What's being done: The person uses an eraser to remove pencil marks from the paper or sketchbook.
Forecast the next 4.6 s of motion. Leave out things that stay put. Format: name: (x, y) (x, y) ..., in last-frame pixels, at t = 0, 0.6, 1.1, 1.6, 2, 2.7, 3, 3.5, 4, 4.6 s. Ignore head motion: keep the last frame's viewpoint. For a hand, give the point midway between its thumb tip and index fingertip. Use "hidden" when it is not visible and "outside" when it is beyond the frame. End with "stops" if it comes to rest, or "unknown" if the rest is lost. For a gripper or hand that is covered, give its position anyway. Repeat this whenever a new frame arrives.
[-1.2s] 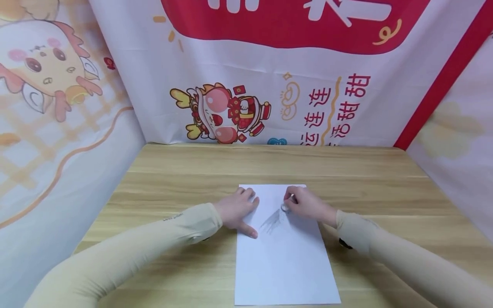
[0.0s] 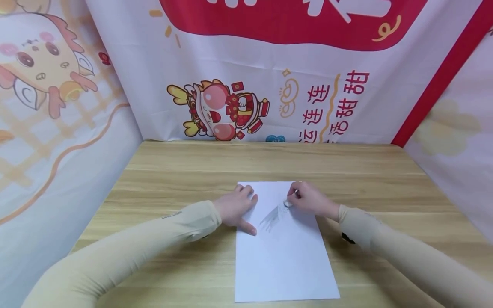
small white eraser: (287, 203) (290, 207) (288, 204) (281, 213) (280, 215) (281, 216) (280, 215) (278, 216) (281, 206) (281, 220)
right hand: (284, 200) (287, 204) (284, 202) (278, 203) (275, 206) (277, 207) (276, 208) (275, 206) (278, 204) (277, 212)

